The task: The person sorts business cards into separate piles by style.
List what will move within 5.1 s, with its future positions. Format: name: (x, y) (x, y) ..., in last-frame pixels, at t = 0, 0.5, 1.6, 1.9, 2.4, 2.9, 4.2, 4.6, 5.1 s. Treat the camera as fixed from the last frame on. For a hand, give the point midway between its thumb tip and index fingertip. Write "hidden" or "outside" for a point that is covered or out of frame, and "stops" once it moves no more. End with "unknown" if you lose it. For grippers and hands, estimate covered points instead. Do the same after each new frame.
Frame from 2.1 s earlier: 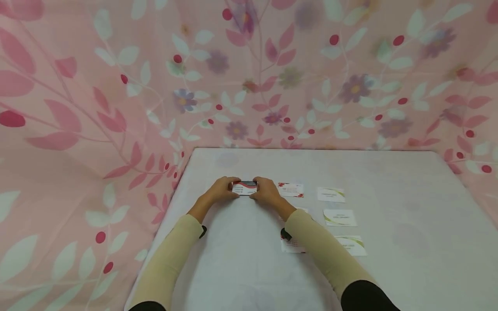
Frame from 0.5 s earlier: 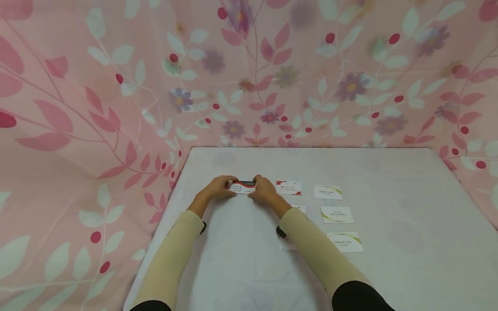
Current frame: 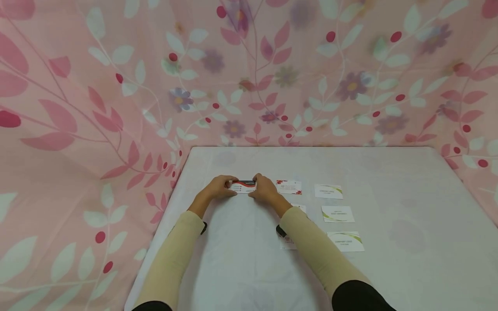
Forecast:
left hand: (236, 187) (235, 187) (247, 189) (260, 202) (273, 204) (279, 208) (283, 208) (285, 207) (284, 212)
right hand: (249, 188) (249, 187) (264, 196) (282, 202) (297, 204) (300, 205) (296, 203) (295, 209) (295, 214)

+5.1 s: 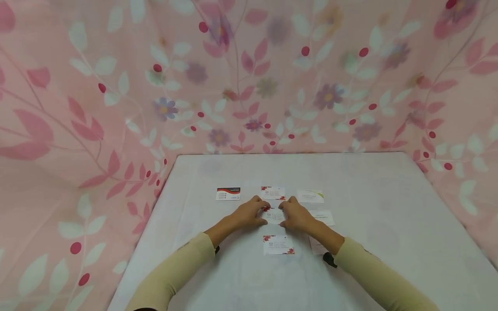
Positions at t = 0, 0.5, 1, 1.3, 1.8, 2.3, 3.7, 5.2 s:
red floral business card: (274, 216) (275, 215) (275, 214) (274, 212) (274, 208) (274, 199) (272, 191) (272, 191)
left hand: (267, 217) (268, 215) (267, 216) (266, 214) (266, 211) (266, 200) (265, 192) (265, 193)
right hand: (278, 218) (281, 215) (281, 210) (278, 211) (278, 210) (277, 200) (277, 192) (278, 191)

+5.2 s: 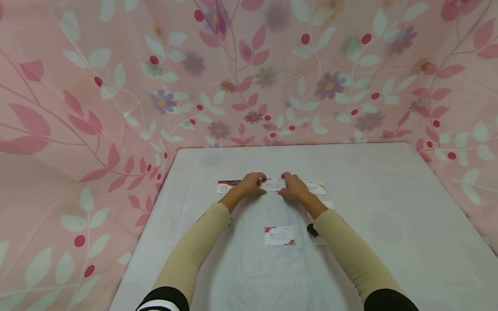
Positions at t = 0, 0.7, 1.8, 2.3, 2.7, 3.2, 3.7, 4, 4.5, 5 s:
left hand: (265, 186) (265, 184) (271, 194) (273, 210) (274, 220) (274, 232) (273, 236) stops
right hand: (279, 184) (279, 183) (278, 197) (280, 209) (279, 217) (281, 232) stops

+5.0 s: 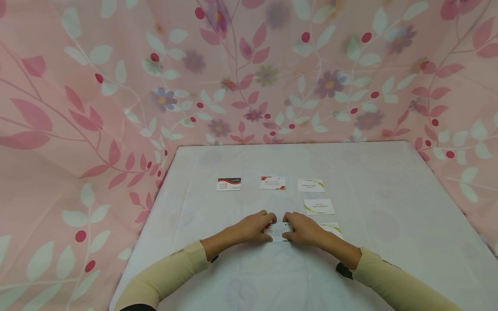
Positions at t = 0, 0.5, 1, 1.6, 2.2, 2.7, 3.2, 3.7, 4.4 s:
red floral business card: (279, 232) (277, 226) (275, 215) (274, 206) (273, 195) (273, 187) (273, 179) stops
left hand: (273, 234) (273, 230) (269, 218) (269, 210) (266, 198) (267, 189) (266, 180) stops
right hand: (282, 232) (283, 222) (279, 215) (278, 210) (278, 198) (278, 190) (277, 181) stops

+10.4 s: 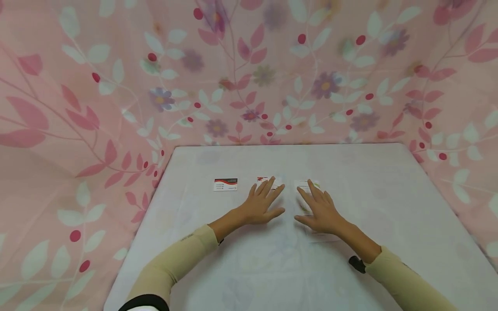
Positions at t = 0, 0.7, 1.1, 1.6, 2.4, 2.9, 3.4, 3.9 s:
white and green business card: (314, 206) (314, 206) (314, 206) (314, 206) (315, 207) (318, 207) (313, 202) (312, 195)
left hand: (283, 198) (300, 206) (307, 206) (305, 208) (304, 209) (307, 208) (304, 203) (302, 197)
right hand: (296, 203) (322, 204) (325, 204) (318, 207) (320, 207) (325, 200) (318, 204) (317, 198)

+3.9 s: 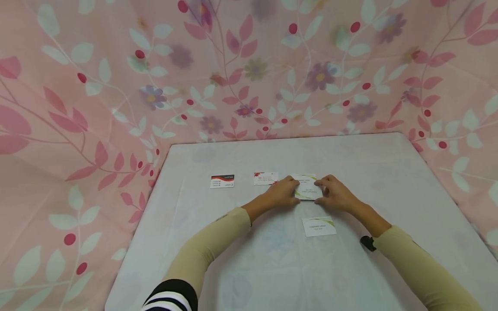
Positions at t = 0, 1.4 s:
white and green business card: (309, 190) (305, 179)
left hand: (299, 193) (295, 183)
right hand: (314, 193) (310, 181)

